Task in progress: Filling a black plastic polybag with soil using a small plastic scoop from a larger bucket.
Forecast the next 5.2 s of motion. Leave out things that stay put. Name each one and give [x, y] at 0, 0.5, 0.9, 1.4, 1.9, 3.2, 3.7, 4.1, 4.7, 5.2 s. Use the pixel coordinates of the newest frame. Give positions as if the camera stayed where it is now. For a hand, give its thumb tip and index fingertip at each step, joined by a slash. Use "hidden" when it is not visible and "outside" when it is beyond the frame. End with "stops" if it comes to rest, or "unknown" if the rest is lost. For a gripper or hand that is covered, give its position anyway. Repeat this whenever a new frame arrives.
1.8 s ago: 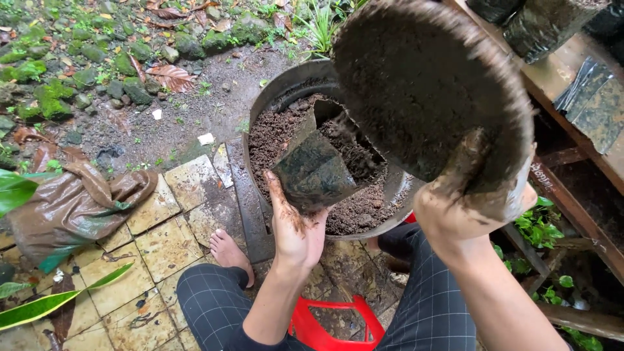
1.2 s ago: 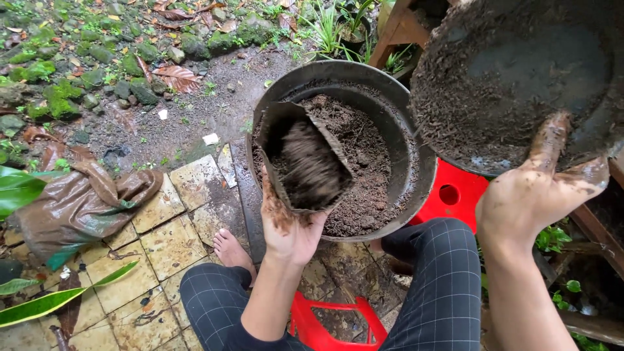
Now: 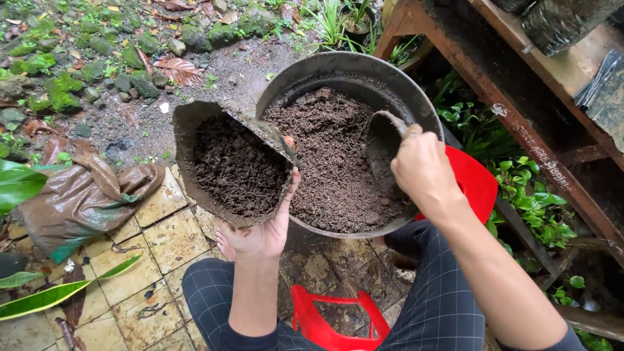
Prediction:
black plastic polybag: [234, 164] [238, 159] [235, 160] [238, 159] [233, 157] [279, 145] [304, 149] [309, 150] [314, 154] [318, 156]
round muddy plastic scoop dish: [386, 154] [370, 166] [369, 157] [340, 157] [383, 138] [429, 123] [469, 95] [476, 91] [449, 81] [436, 83]
left hand: [216, 215]/[246, 155] [216, 222]/[238, 148] [209, 215]/[235, 152] [215, 201]/[241, 152] [213, 196]/[237, 158] [237, 177]/[261, 160] [246, 169]/[277, 145] [256, 172]/[285, 145] [261, 176]/[288, 149] [267, 179]/[293, 153]
right hand: [412, 155]/[416, 137] [400, 161]/[397, 163] [393, 158]/[388, 161] [364, 167]/[355, 165] [406, 143]/[403, 142] [444, 127]/[442, 131] [497, 108]/[504, 103] [533, 136]/[509, 106] [486, 89]/[479, 88] [486, 94]/[470, 87]

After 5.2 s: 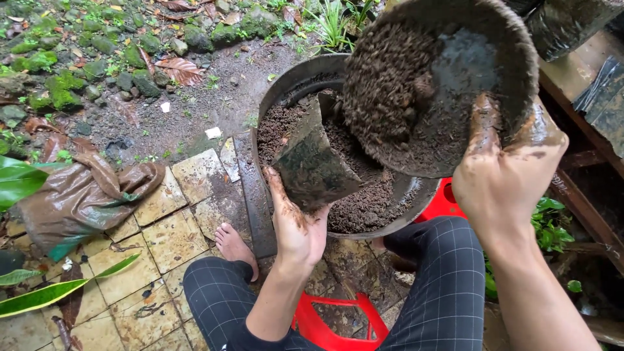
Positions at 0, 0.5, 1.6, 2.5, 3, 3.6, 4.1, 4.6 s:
black plastic polybag: [322, 156] [323, 158] [332, 155] [308, 154] [301, 161] [284, 172] [279, 167] [297, 150]
round muddy plastic scoop dish: [441, 86] [440, 84] [450, 92] [471, 135] [497, 94] [486, 111] [477, 111] [476, 111]
left hand: [271, 178]/[296, 153] [275, 180]/[302, 154] [273, 176]/[311, 147] [271, 165]/[298, 148] [277, 176]/[315, 153] [255, 180]/[293, 146] [227, 175]/[281, 148] [296, 219]/[270, 157]
right hand: [490, 97]/[474, 90] [484, 96]/[475, 103] [503, 133]/[519, 112] [499, 161]/[509, 159] [517, 124]/[531, 125] [509, 142]/[536, 146] [501, 138]/[519, 138] [495, 140]/[525, 129]

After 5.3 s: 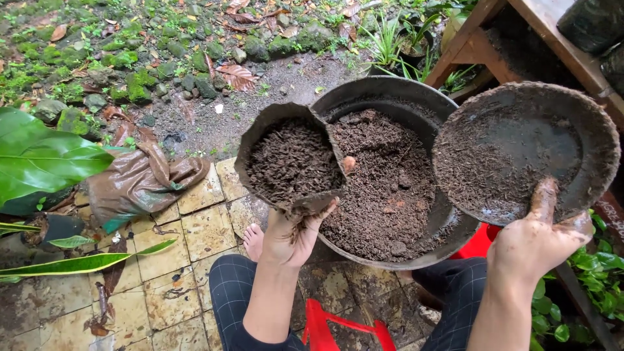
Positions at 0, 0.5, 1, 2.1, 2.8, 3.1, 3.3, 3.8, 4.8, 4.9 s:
black plastic polybag: [291, 159] [270, 146] [256, 151] [256, 152] [247, 152] [246, 155] [254, 152] [273, 155] [343, 166] [353, 167]
round muddy plastic scoop dish: [525, 153] [444, 177] [404, 174] [421, 161] [398, 180] [403, 184] [403, 183] [409, 162] [519, 142] [535, 130]
left hand: [310, 215]/[289, 173] [253, 211]/[277, 177] [217, 200]/[270, 171] [224, 200]/[265, 180] [219, 205]/[247, 203] [210, 203]/[250, 199] [218, 204]/[260, 205] [231, 202]/[268, 214] [296, 198]/[329, 165] [312, 200]/[328, 198]
right hand: [546, 184]/[574, 187] [479, 181]/[475, 178] [427, 174]/[426, 175] [447, 168]/[453, 163] [421, 181]/[421, 182] [429, 188]/[426, 193] [426, 190]/[421, 192] [433, 173]/[427, 169] [557, 156]/[557, 154] [580, 152]/[587, 149]

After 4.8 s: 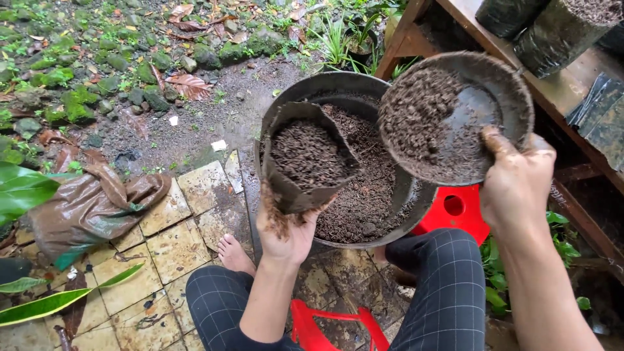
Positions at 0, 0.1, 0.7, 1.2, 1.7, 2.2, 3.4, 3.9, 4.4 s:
black plastic polybag: [307, 158] [317, 158] [329, 163] [333, 171] [337, 168] [339, 165] [323, 182] [337, 165] [327, 163]
round muddy plastic scoop dish: [455, 119] [466, 107] [469, 89] [457, 88] [456, 87] [431, 95] [421, 99] [499, 64] [447, 103]
left hand: [266, 194]/[294, 160] [282, 194]/[297, 191] [292, 192]/[310, 171] [300, 191]/[320, 167] [297, 190]/[323, 171] [291, 187]/[317, 166] [284, 185]/[313, 173] [285, 190]/[310, 186] [274, 196]/[296, 163]
right hand: [486, 128]/[485, 126] [502, 121]/[506, 118] [503, 115]/[527, 98] [504, 100]/[497, 84] [505, 97]/[525, 71] [486, 150]/[514, 132] [462, 99]/[453, 112] [592, 150]/[589, 103] [485, 138]/[496, 135]

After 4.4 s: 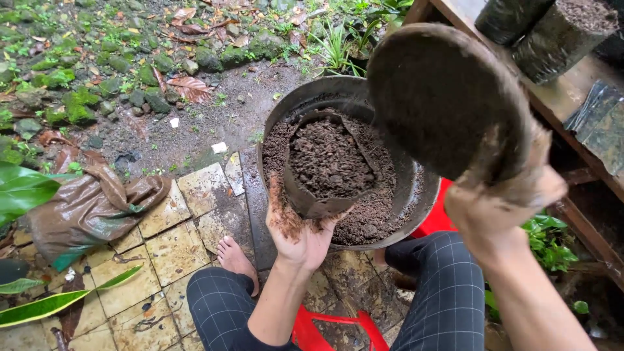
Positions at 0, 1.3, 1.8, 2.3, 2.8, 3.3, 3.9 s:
black plastic polybag: [330, 164] [332, 171] [309, 201] [332, 170] [262, 158] [256, 161] [249, 156]
round muddy plastic scoop dish: [449, 105] [462, 97] [392, 116] [463, 92] [394, 145] [360, 156] [371, 177]
left hand: [277, 196]/[299, 164] [278, 190]/[296, 160] [278, 202]/[317, 169] [274, 200]/[315, 169] [222, 181]/[253, 154] [215, 193]/[257, 165] [210, 194]/[246, 160]
right hand: [486, 139]/[497, 137] [525, 109]/[519, 78] [447, 112]/[439, 104] [520, 122]/[544, 72] [422, 155]/[409, 140] [388, 166]/[382, 155] [396, 174]/[394, 173]

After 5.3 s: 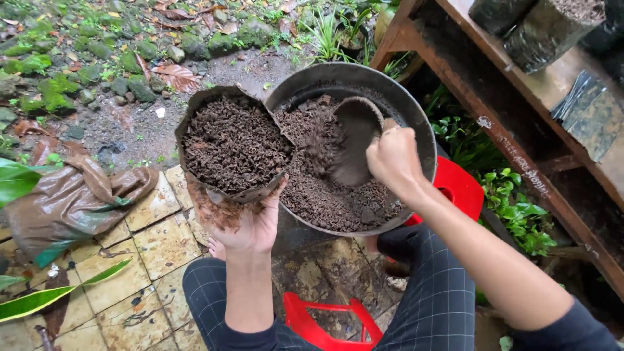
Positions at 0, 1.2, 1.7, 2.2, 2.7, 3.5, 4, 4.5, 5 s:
black plastic polybag: [235, 144] [208, 144] [199, 145] [199, 144] [201, 145] [194, 144] [198, 145] [194, 145] [203, 142]
round muddy plastic scoop dish: [356, 140] [363, 161] [375, 145] [384, 143] [372, 140] [356, 132] [370, 130] [348, 150] [370, 130]
left hand: [194, 187]/[219, 148] [177, 194]/[231, 155] [167, 194]/[226, 152] [171, 200]/[211, 156] [176, 210]/[201, 159] [173, 207]/[201, 156] [173, 207]/[205, 156] [171, 203]/[204, 152] [178, 211]/[209, 154]
right hand: [381, 141]/[380, 138] [382, 161]/[379, 161] [398, 141]/[397, 141] [404, 152]/[396, 146] [400, 145]/[404, 162] [398, 157]/[385, 140] [402, 151]/[397, 137] [380, 159]/[376, 149] [397, 142]/[393, 143]

